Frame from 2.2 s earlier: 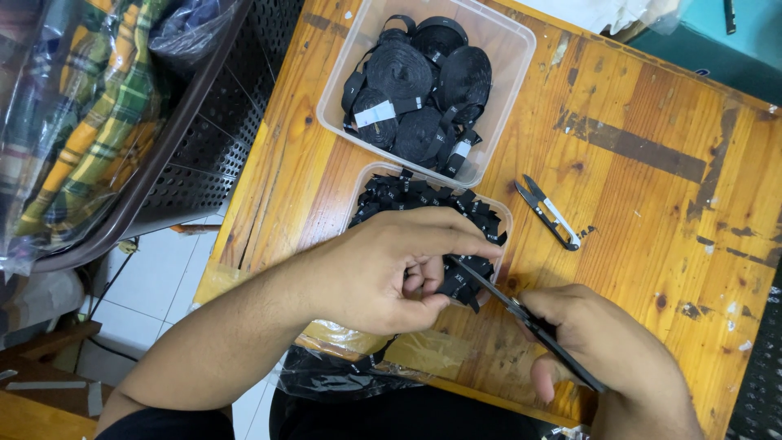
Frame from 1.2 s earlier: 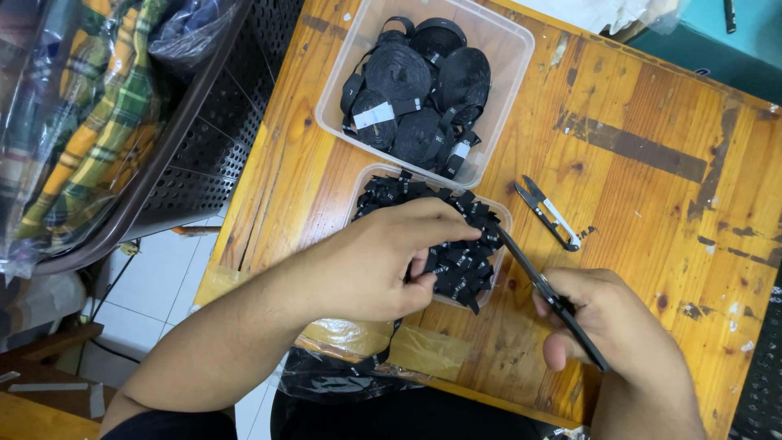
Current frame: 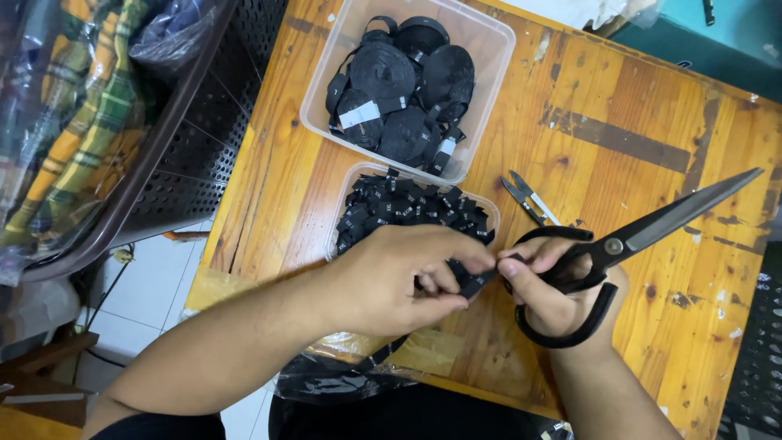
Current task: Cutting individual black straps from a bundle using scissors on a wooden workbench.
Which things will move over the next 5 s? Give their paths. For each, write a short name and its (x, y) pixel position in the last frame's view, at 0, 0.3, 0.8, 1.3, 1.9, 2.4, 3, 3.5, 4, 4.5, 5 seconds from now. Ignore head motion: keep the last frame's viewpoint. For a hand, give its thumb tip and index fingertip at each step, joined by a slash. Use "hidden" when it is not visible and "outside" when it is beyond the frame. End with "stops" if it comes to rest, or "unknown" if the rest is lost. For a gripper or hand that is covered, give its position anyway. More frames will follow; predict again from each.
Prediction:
large black scissors: (611, 248) (587, 256) (554, 325) (538, 324) (531, 322) (525, 319) (547, 296) (572, 260) (575, 249) (541, 318) (533, 316)
long black label strap: (479, 280) (466, 300) (446, 262) (447, 274) (447, 277) (446, 278) (409, 260) (468, 285) (461, 274) (450, 265) (446, 270)
left hand: (462, 304)/(490, 264) (453, 325)/(494, 301) (446, 282)/(470, 243) (445, 295)/(478, 253) (444, 298)/(476, 256) (443, 299)/(475, 258) (438, 271)/(460, 242) (469, 305)/(486, 255) (463, 305)/(486, 273) (443, 283)/(473, 246) (442, 295)/(470, 251)
right hand: (506, 263)/(536, 271) (492, 279)/(516, 282) (605, 400)/(574, 350) (592, 399)/(574, 348) (560, 392)/(564, 344) (534, 394)/(560, 350) (559, 354)/(549, 317) (484, 282)/(514, 286) (548, 268)/(517, 262) (582, 389)/(547, 341) (538, 409)/(537, 339)

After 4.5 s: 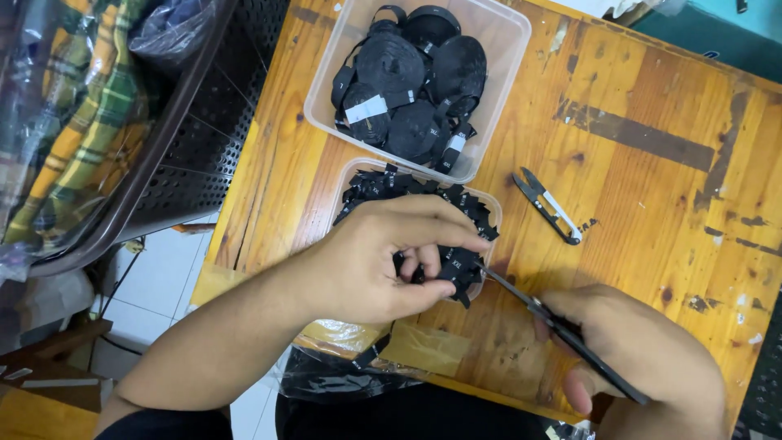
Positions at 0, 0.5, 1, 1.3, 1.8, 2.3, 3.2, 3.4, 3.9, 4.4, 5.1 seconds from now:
large black scissors: (552, 320) (545, 318) (542, 319) (539, 318) (534, 314) (578, 266) (581, 279) (576, 329) (545, 326) (540, 322) (572, 259)
long black label strap: (459, 269) (455, 274) (452, 277) (452, 279) (423, 281) (472, 278) (456, 263) (452, 263) (455, 276) (454, 277) (426, 272)
left hand: (452, 286)/(484, 250) (451, 298)/(481, 254) (449, 302)/(481, 256) (449, 304)/(481, 257) (443, 298)/(482, 252) (474, 302)/(499, 259) (457, 269)/(476, 253) (454, 277)/(478, 247) (454, 300)/(484, 258) (454, 298)/(483, 258) (459, 284)/(486, 245)
right hand: (594, 394)/(558, 344) (548, 414)/(547, 342) (560, 339)/(548, 348) (553, 396)/(550, 348) (528, 385)/(563, 350) (493, 292)/(521, 294) (611, 352)/(544, 300) (625, 388)/(565, 349) (588, 381)/(553, 353) (580, 362)/(560, 354) (516, 302)/(523, 282)

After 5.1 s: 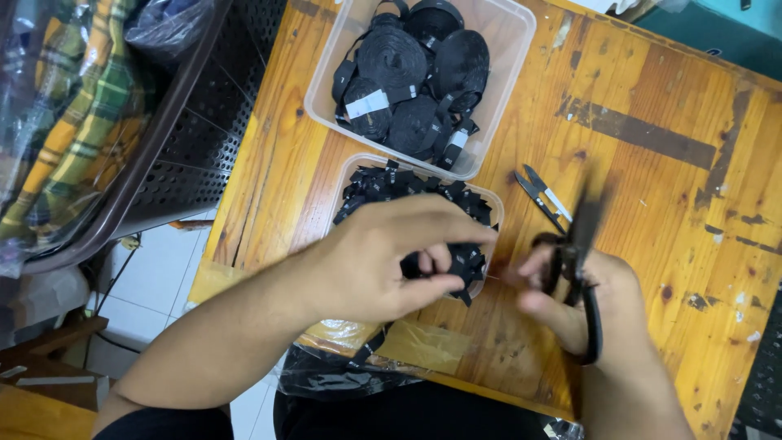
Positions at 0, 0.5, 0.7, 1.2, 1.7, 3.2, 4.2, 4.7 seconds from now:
large black scissors: (574, 257) (610, 260) (614, 253) (586, 296) (550, 322) (533, 312) (571, 259) (622, 242)
long black label strap: (428, 269) (484, 276) (475, 287) (447, 259) (454, 273) (444, 282) (469, 274) (494, 268)
left hand: (462, 281)/(489, 242) (473, 301)/(503, 259) (467, 321)/(502, 280) (447, 283)/(476, 240) (454, 301)/(485, 255) (448, 306)/(486, 256) (481, 295)/(508, 252) (480, 294)/(508, 248)
right hand: (518, 299)/(525, 279) (506, 271)/(533, 277) (509, 270)/(532, 275) (592, 349)/(550, 297) (601, 389)/(561, 350) (519, 363)/(556, 354) (492, 291)/(510, 290) (516, 263)/(544, 268)

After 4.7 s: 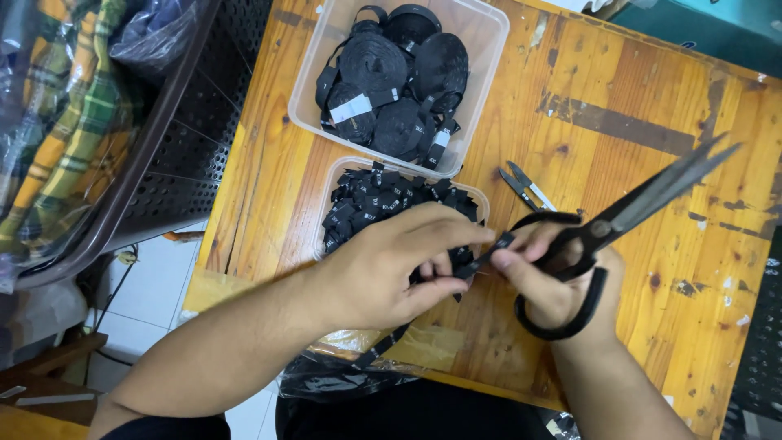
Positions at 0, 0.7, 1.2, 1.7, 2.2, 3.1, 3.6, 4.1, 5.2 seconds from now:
large black scissors: (599, 231) (578, 264) (552, 324) (537, 324) (536, 323) (547, 307) (557, 250) (623, 231) (554, 318)
long black label strap: (477, 262) (444, 262) (445, 266) (442, 276) (444, 276) (398, 252) (445, 265) (479, 271) (435, 257)
left hand: (464, 288)/(486, 241) (440, 274)/(470, 251) (443, 283)/(469, 244) (442, 296)/(470, 251) (443, 297)/(471, 252) (420, 256)/(451, 208) (448, 276)/(476, 231) (456, 311)/(472, 281) (432, 277)/(460, 236)
right hand: (499, 256)/(526, 260) (592, 313)/(531, 297) (609, 399)/(559, 352) (598, 394)/(557, 353) (522, 365)/(562, 348) (589, 391)/(565, 334) (478, 281)/(503, 285) (514, 246)/(544, 258) (602, 364)/(573, 338)

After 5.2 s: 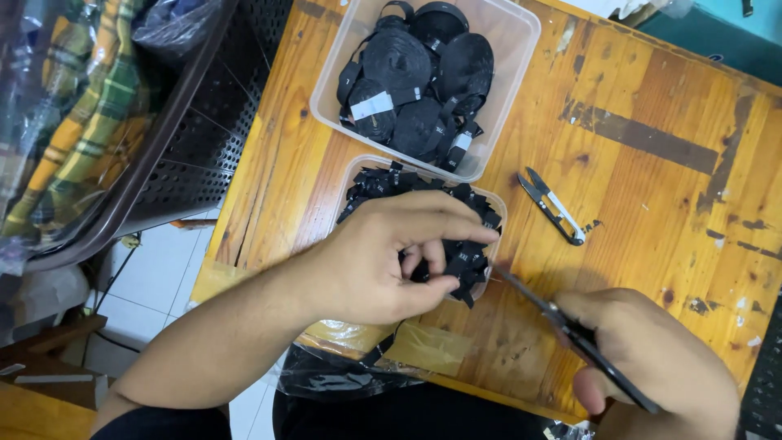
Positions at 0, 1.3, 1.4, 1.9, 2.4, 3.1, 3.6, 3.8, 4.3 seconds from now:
large black scissors: (569, 329) (557, 327) (556, 325) (548, 321) (542, 317) (607, 264) (620, 264) (642, 252) (586, 291)
long black label strap: (459, 263) (458, 280) (458, 280) (456, 280) (448, 283) (438, 266) (496, 278) (498, 279) (461, 261)
left hand: (454, 283)/(488, 244) (454, 308)/(492, 263) (453, 307)/(492, 263) (455, 308)/(493, 260) (448, 300)/(491, 257) (463, 271)/(491, 241) (478, 297)/(515, 252) (481, 310)/(508, 272) (453, 282)/(490, 237)
right hand: (617, 379)/(588, 351) (597, 391)/(581, 350) (605, 383)/(582, 351) (565, 374)/(583, 350) (539, 366)/(577, 359) (532, 301)/(551, 292) (512, 276)/(543, 281) (528, 263)/(562, 267) (612, 348)/(536, 282)

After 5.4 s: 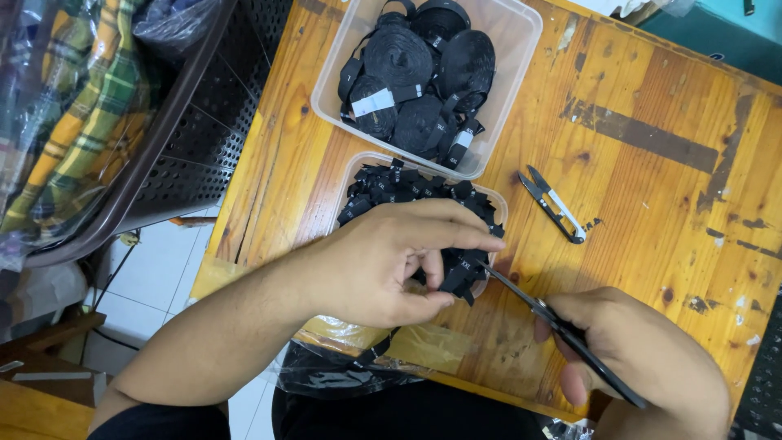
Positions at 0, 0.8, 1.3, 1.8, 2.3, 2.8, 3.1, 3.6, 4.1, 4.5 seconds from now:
large black scissors: (553, 319) (550, 317) (545, 314) (568, 303) (600, 266) (621, 259) (613, 254) (590, 318) (553, 324) (554, 320)
long black label strap: (461, 273) (457, 276) (451, 282) (413, 261) (477, 271) (495, 273) (486, 280) (460, 256) (461, 271) (460, 277)
left hand: (452, 301)/(503, 249) (450, 307)/(500, 253) (447, 306)/(503, 253) (430, 271)/(476, 200) (475, 292)/(517, 243) (480, 300)/(520, 247) (475, 307)/(500, 287) (450, 281)/(492, 233) (451, 301)/(494, 254) (452, 310)/(498, 259)
right hand: (568, 364)/(541, 347) (534, 384)/(557, 346) (531, 374)/(572, 349) (607, 387)/(553, 320) (504, 291)/(525, 288) (508, 273)/(541, 275) (507, 267)/(535, 267) (611, 355)/(574, 337) (600, 404)/(576, 348) (584, 408)/(564, 343)

